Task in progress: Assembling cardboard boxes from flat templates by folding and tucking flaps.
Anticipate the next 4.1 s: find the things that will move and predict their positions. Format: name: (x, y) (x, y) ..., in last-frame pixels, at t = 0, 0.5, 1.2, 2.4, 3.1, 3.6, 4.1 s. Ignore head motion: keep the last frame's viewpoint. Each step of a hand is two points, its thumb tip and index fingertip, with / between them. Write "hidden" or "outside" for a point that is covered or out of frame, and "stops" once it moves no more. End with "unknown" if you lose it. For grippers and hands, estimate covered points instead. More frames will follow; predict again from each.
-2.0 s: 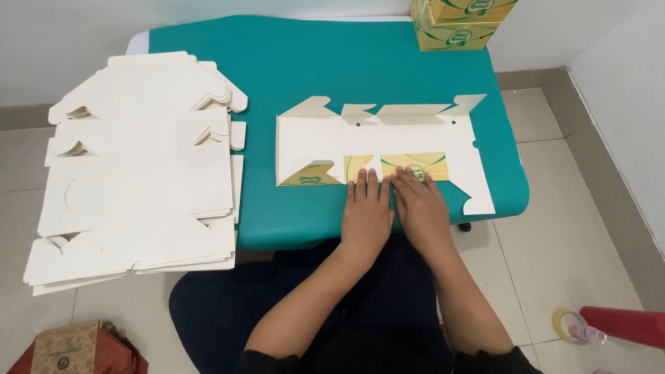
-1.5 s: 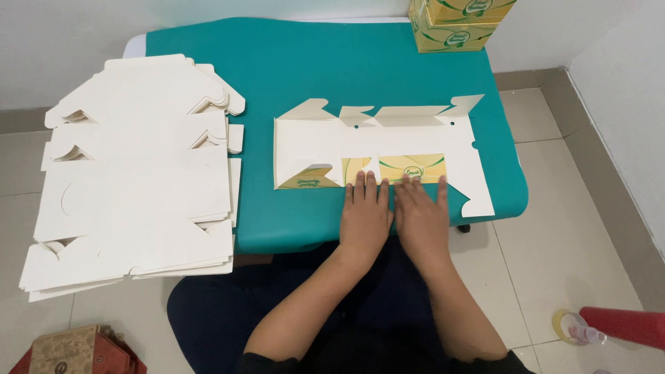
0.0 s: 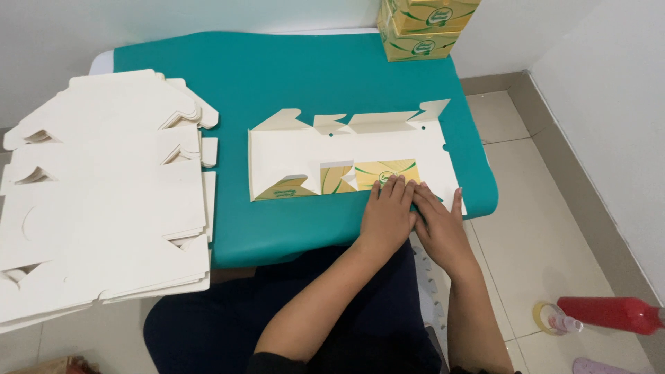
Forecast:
yellow and white cardboard snack box: (351, 153) (345, 153) (343, 152) (323, 131) (297, 89) stops
left hand: (414, 213)/(411, 181) (412, 208)/(412, 183) (415, 210)/(414, 181) (343, 168)/(347, 150) (329, 109)/(332, 101) stops
right hand: (414, 214)/(409, 191) (447, 195)/(455, 172) (422, 174)/(434, 166) (404, 154)/(400, 141) (367, 101)/(360, 91) (366, 98)/(364, 93) (352, 104)/(349, 97)

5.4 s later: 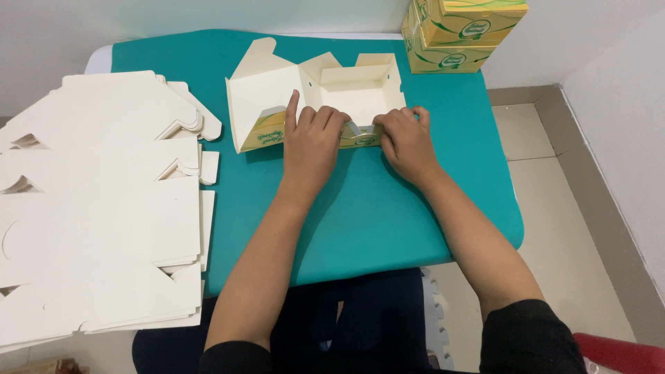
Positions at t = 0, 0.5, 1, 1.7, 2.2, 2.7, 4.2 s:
yellow and white cardboard snack box: (322, 99) (325, 98) (330, 100) (334, 94) (347, 119) (351, 104) (362, 100)
left hand: (338, 125)/(344, 118) (354, 123)/(364, 111) (365, 127)/(369, 116) (345, 141)/(344, 143) (309, 124)/(303, 140) (280, 98)/(275, 89) (339, 149)/(333, 140)
right hand: (385, 128)/(375, 122) (384, 127)/(375, 124) (380, 128)/(375, 126) (452, 95)/(436, 79) (397, 120)/(377, 97) (375, 143)/(366, 129) (369, 135)/(363, 132)

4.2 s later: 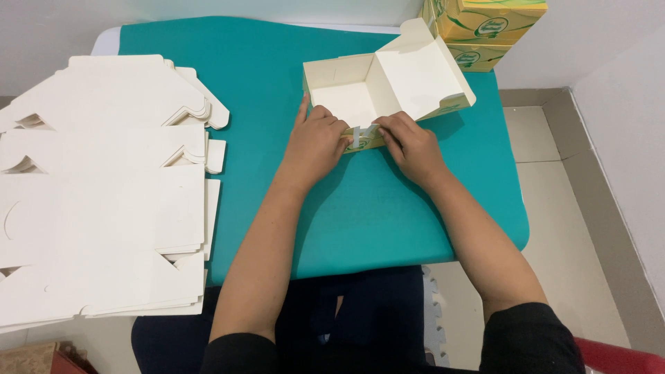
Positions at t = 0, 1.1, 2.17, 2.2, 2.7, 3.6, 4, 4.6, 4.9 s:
yellow and white cardboard snack box: (377, 91) (376, 93) (375, 92) (375, 92) (376, 93) (357, 117) (350, 105) (346, 108) (349, 114)
left hand: (350, 141)/(343, 132) (343, 134)/(334, 131) (343, 141)/(340, 132) (343, 140)/(340, 132) (345, 132)/(345, 134) (298, 87)/(301, 77) (304, 88)/(302, 68) (275, 77)/(297, 60) (311, 94)/(301, 63)
right hand: (382, 128)/(377, 124) (373, 140)/(368, 134) (373, 141)/(369, 137) (372, 141)/(368, 137) (374, 140)/(368, 136) (395, 130)/(390, 140) (405, 100)/(407, 92) (429, 74)/(377, 72) (401, 91)/(402, 63)

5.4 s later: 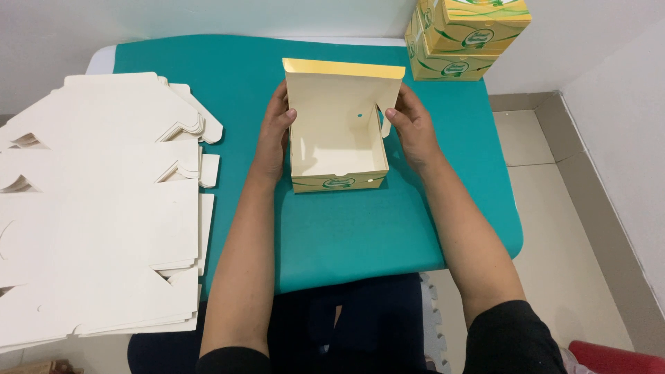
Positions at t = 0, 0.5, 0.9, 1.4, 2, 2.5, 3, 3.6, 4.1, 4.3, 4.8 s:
yellow and white cardboard snack box: (339, 129) (338, 130) (338, 131) (335, 122) (340, 117) (339, 116) (339, 114) (348, 105) (502, 15) (507, 6) outside
left hand: (297, 110)/(292, 78) (296, 113)/(291, 79) (296, 117)/(289, 83) (289, 119)/(284, 76) (321, 129)/(308, 103) (306, 120)/(277, 79) (303, 115)/(287, 92) (314, 107)/(298, 108) (462, 51)/(439, 21) (473, 36)/(450, 9) (454, 68)/(440, 19)
right hand: (388, 111)/(390, 80) (388, 118)/(387, 87) (387, 120)/(385, 89) (379, 119)/(378, 80) (366, 136)/(359, 111) (368, 123)/(370, 86) (363, 151)/(386, 84) (373, 140)/(386, 113) (514, 59)/(534, 39) (525, 40)/(541, 25) (525, 46)/(566, 35)

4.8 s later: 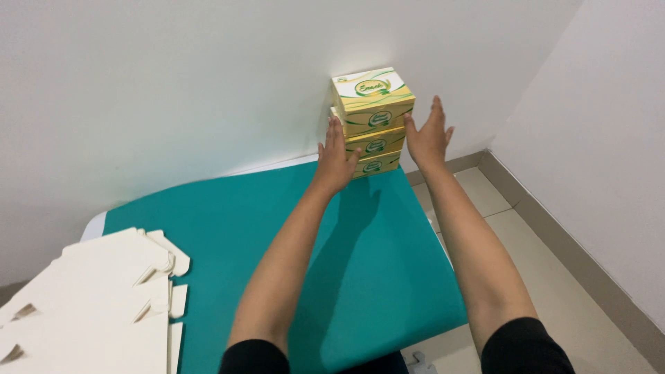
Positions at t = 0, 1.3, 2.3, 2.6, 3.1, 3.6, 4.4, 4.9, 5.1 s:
flat cardboard snack box template: (91, 324) (54, 369) (255, 248) (273, 244) (277, 228) stops
left hand: (358, 148)/(337, 117) outside (225, 345)/(229, 325) (244, 337)/(243, 328) (293, 306)/(285, 284) (312, 316)/(285, 288) (281, 305)/(268, 274) (284, 295)/(270, 270) (285, 292)/(271, 267)
right hand: (408, 117)/(436, 100) outside (328, 297)/(309, 296) (332, 301)/(328, 297) (328, 270)/(317, 259) (348, 282)/(337, 267) (325, 281)/(320, 262) (319, 279)/(313, 264) (319, 277)/(313, 261)

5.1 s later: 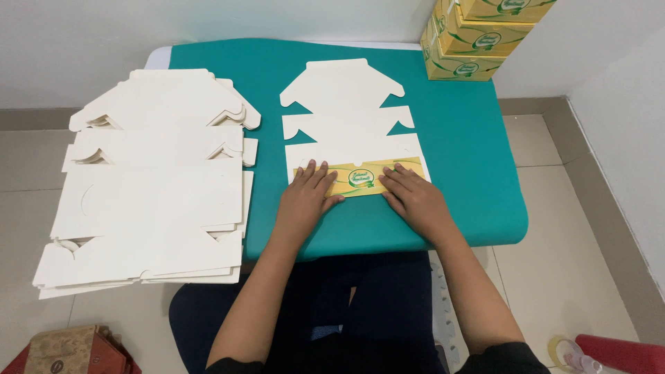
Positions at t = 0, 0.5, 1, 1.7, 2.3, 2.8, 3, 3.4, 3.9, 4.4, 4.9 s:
flat cardboard snack box template: (349, 132) (353, 133) (360, 140) (354, 138) (356, 138) (358, 140) (359, 142) (365, 142) (357, 140) stops
left hand: (344, 198)/(335, 171) (339, 188)/(333, 183) (365, 217)/(352, 182) (367, 205)/(346, 179) (351, 196)/(348, 177) (326, 182)/(288, 150) (321, 181)/(294, 147) (327, 167)/(312, 136) (363, 219)/(338, 188) (367, 225)/(336, 188) (353, 208)/(337, 187)
right hand: (383, 193)/(381, 177) (387, 188)/(387, 181) (389, 135)/(377, 123) (397, 191)/(386, 180) (399, 192)/(388, 179) (393, 186)/(415, 153) (401, 182)/(422, 151) (402, 190)/(419, 159) (378, 193)/(378, 181) (390, 193)/(388, 184) (352, 197)/(349, 186)

